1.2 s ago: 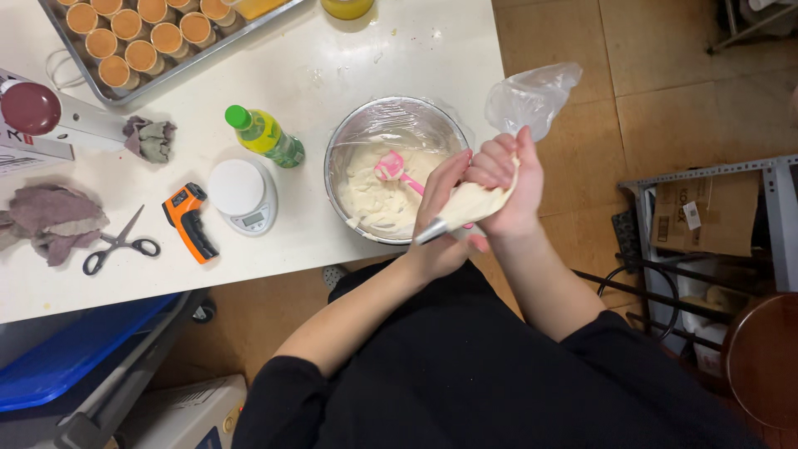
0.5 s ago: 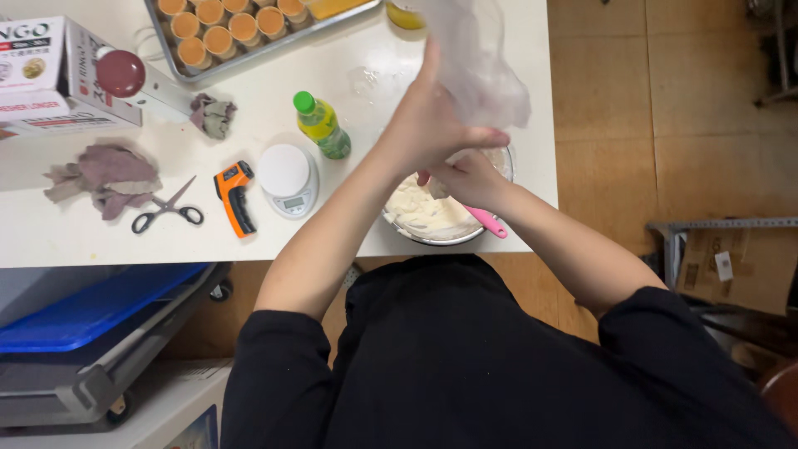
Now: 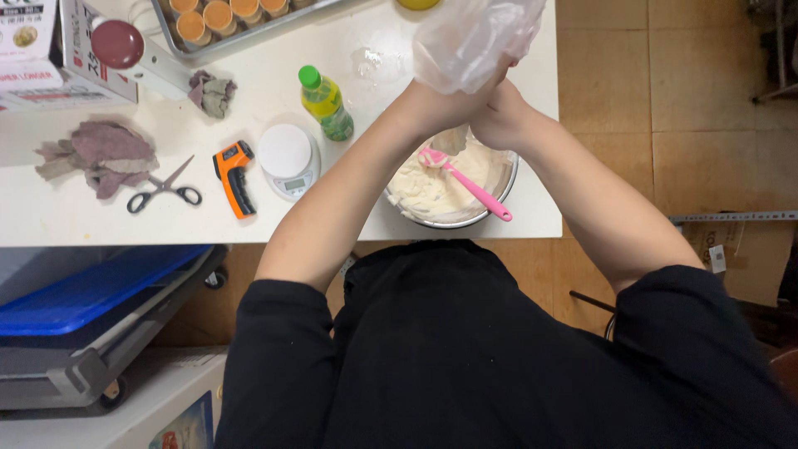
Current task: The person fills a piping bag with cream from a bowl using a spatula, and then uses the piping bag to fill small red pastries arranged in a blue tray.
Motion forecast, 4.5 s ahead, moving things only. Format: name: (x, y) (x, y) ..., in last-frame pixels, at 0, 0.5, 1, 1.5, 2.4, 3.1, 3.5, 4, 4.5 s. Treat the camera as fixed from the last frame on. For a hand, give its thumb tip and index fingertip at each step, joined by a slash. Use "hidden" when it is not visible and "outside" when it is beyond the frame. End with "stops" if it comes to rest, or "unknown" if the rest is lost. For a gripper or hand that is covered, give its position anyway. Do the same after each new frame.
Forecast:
clear piping bag of cream with metal tip: (464, 100) (458, 113) (494, 117) (500, 145) (525, 142) (507, 109) (469, 108) (522, 111) (432, 83)
left hand: (513, 47)/(525, 30) (504, 61)/(516, 28) (567, 88)/(560, 48) (464, 187)/(462, 170) (471, 183)/(480, 176) (355, 228)/(362, 218) (271, 331)/(277, 317) (191, 403)/(198, 391) (230, 348)/(234, 335)
right hand: (453, 95)/(434, 82) (433, 129)/(425, 139) (430, 151)/(434, 131) (536, 102)/(513, 133) (567, 106)/(542, 134) (538, 70)/(522, 98) (513, 74)/(486, 99) (578, 98)/(551, 103) (469, 56)/(433, 60)

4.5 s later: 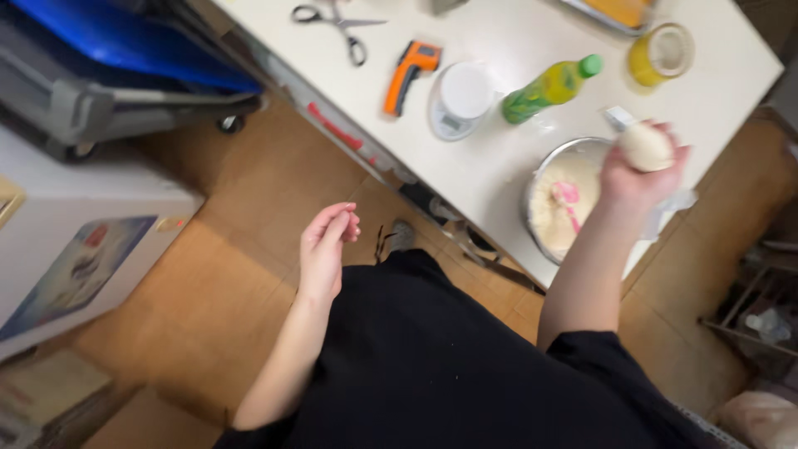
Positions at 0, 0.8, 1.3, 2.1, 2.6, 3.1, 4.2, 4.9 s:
clear piping bag of cream with metal tip: (647, 147) (417, 159) outside outside outside outside outside outside
left hand: (342, 216)/(351, 208) (155, 309)/(167, 296) outside outside outside outside outside outside
right hand: (693, 154)/(676, 135) (439, 138)/(424, 137) outside outside outside outside outside outside

